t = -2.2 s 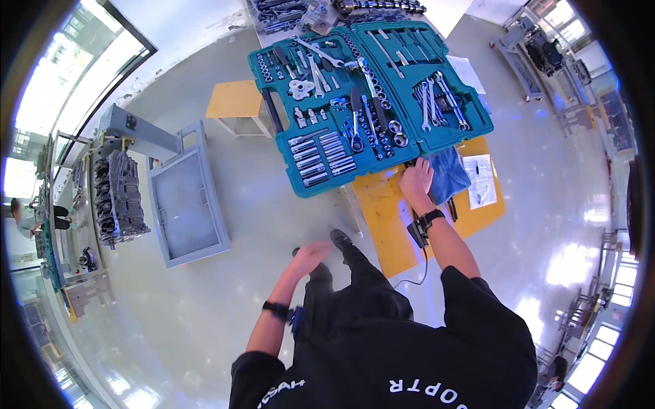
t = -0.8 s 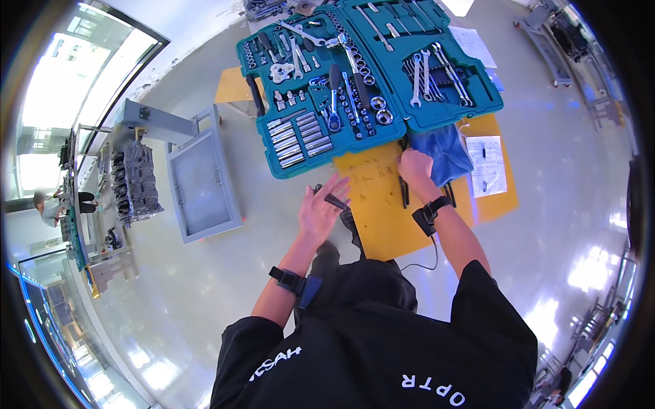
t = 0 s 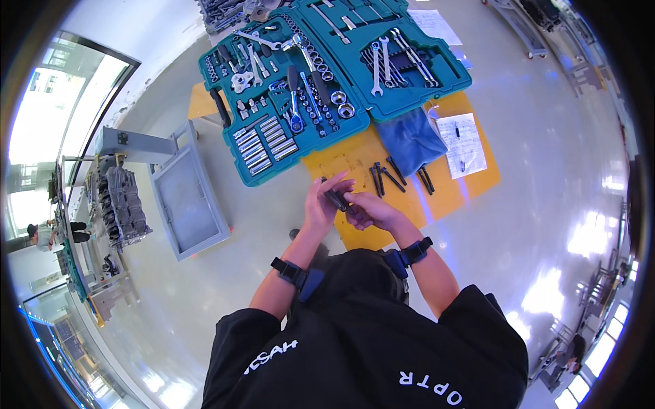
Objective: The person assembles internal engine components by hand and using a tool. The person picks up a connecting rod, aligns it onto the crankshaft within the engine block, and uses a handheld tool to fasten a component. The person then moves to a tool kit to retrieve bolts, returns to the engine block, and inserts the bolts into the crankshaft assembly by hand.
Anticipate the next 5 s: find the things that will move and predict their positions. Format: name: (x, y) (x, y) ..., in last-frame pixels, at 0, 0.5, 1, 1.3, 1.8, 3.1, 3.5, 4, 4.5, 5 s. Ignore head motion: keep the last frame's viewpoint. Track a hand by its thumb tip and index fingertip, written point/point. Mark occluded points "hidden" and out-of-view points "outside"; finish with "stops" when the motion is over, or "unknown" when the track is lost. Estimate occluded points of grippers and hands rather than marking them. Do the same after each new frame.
bunch of long black bolts: (336, 198) (325, 194) (324, 194) (334, 197) (323, 200) (240, 232) (202, 256) (193, 270) (171, 289) (161, 283)
pair of long black bolts: (394, 175) (394, 175) (394, 175) (394, 175) (394, 171) (396, 171) (409, 174) (390, 176) hidden hidden
left hand: (316, 177)/(346, 172) (298, 176)/(332, 170) (295, 177)/(331, 169) (302, 175)/(346, 172) (303, 179)/(337, 182) (262, 251)/(265, 241) (225, 277)/(221, 267) (213, 282)/(215, 273) (193, 307)/(185, 300) (175, 294)/(171, 288)
right hand: (351, 192)/(349, 207) (370, 194)/(380, 195) (358, 192)/(357, 202) (345, 202)/(351, 215) (390, 184)/(398, 185) (390, 182)/(409, 180) (399, 177)/(415, 178) (385, 187)/(397, 186) (167, 263)/(160, 255) (153, 276)/(152, 275)

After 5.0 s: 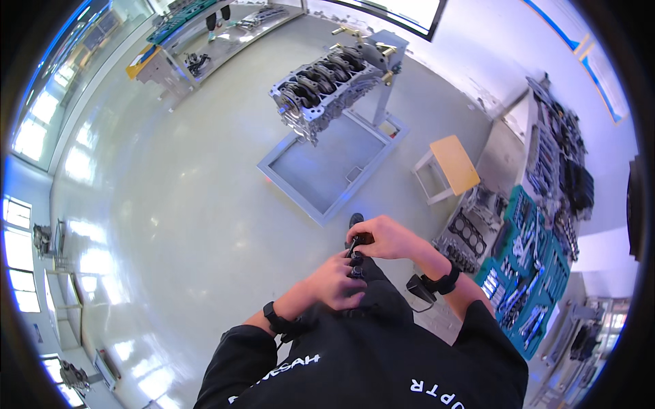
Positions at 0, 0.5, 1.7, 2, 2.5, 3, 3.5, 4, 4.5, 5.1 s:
bunch of long black bolts: (354, 262) (323, 150) (240, 116) (242, 114) (246, 114) (250, 112) (253, 110) (259, 105) (281, 95) (272, 103)
left hand: (358, 292)/(364, 285) (334, 172)/(341, 165) (249, 121)/(255, 121) (252, 119)/(257, 118) (255, 120)/(259, 119) (258, 118)/(263, 119) (260, 116)/(265, 117) (266, 112)/(271, 112) (283, 109)/(287, 110) (275, 112)/(280, 112)
right hand: (360, 248)/(353, 239) (359, 108)/(354, 103) (325, 54)/(330, 52) (319, 58)/(323, 55) (325, 63)/(327, 60) (334, 68)/(337, 64) (336, 72)/(338, 65) (323, 63)/(327, 61) (286, 91)/(272, 92) (301, 75)/(297, 73)

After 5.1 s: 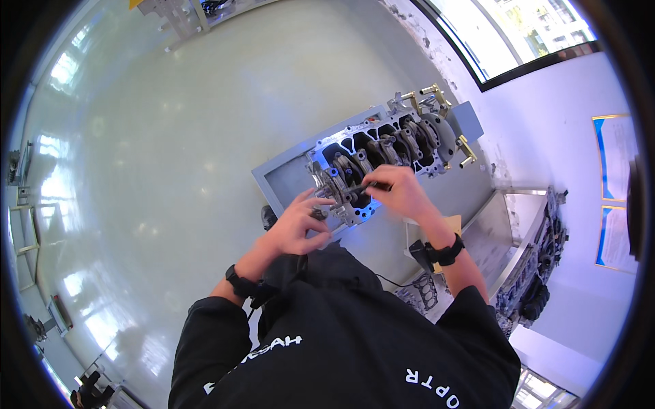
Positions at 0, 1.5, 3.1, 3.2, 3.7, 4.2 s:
bunch of long black bolts: (318, 214) (307, 215) (336, 210) (337, 211) (336, 213) (347, 155)
left hand: (322, 237)/(327, 237) (312, 237)/(316, 236) (336, 235)/(335, 234) (336, 237)/(333, 234) (327, 238)/(325, 235) (322, 177)/(367, 170)
right hand: (372, 189)/(368, 180) (382, 159)/(377, 147) (345, 222)/(345, 209) (341, 228)/(342, 216) (339, 221)/(338, 212) (371, 200)/(375, 196)

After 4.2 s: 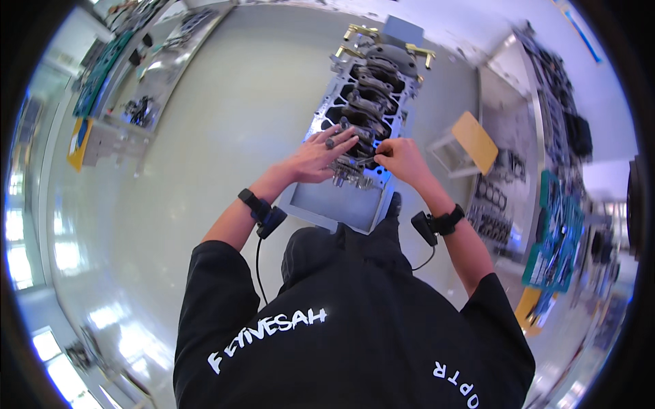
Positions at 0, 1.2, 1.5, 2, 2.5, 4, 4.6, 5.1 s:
left hand: (327, 173)/(358, 140) (315, 176)/(351, 166) (307, 180)/(333, 150) (244, 137)/(311, 103) (310, 193)/(329, 155) (465, 301)/(465, 299) (516, 326)/(516, 321) (516, 321)/(516, 317)
right hand: (379, 161)/(381, 156) (367, 176)/(368, 161) (457, 162)/(411, 133) (455, 188)/(417, 164) (408, 249)/(409, 236) (526, 315)/(531, 310) (527, 312)/(531, 308) (529, 307)/(525, 309)

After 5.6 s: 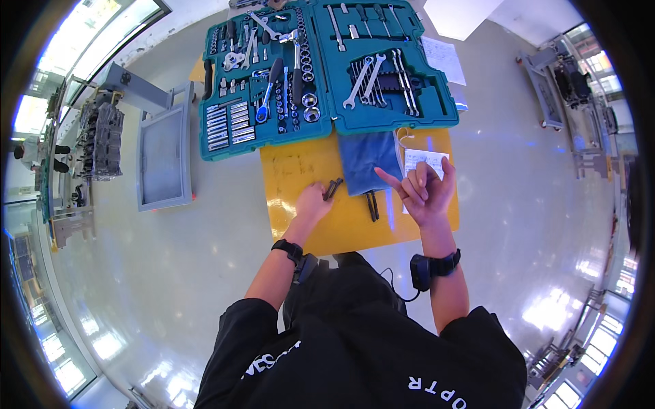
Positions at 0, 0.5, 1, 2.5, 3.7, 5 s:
pair of long black bolts: (332, 189) (327, 188) (329, 189) (221, 251) (149, 248) (136, 184)
pair of long black bolts: (372, 207) (372, 207) (372, 207) hidden (123, 119) (96, 104)
left hand: (332, 196)/(323, 190) (324, 196)/(316, 191) (325, 200)/(318, 191) (230, 254)/(233, 252) (157, 251)/(158, 245) (141, 184)/(143, 184)
right hand: (445, 155)/(431, 187) (573, 337)/(510, 356) (549, 361)/(516, 368) (388, 183)/(393, 180) (109, 123)/(110, 122) (87, 106)/(87, 107)

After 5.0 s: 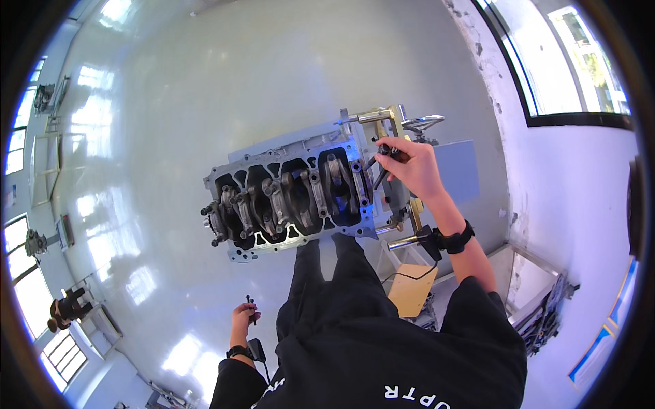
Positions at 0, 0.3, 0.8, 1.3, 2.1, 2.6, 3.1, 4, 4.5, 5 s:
pair of long black bolts: (251, 310) (260, 308) (258, 308) (264, 307) (272, 298) (274, 308) (270, 301) (270, 296) stops
pair of long black bolts: (385, 162) (379, 162) (364, 175) (364, 173) (369, 175) (366, 174) (384, 197) (372, 201) (370, 198) (374, 194)
left hand: (254, 311)/(255, 304) (262, 310)/(263, 304) (260, 308)/(262, 303) (266, 306)/(267, 301) (273, 301)/(274, 295) (276, 308)/(277, 302) (272, 304)/(273, 298) (271, 298)/(274, 293) unknown
right hand: (382, 159)/(380, 146) (377, 160)/(376, 145) (366, 177)/(360, 160) (365, 174)/(364, 166) (364, 170)/(370, 161) (367, 168)/(366, 157) (383, 177)/(384, 177) (377, 205)/(379, 204) (368, 196)/(380, 200) (370, 196)/(381, 198)

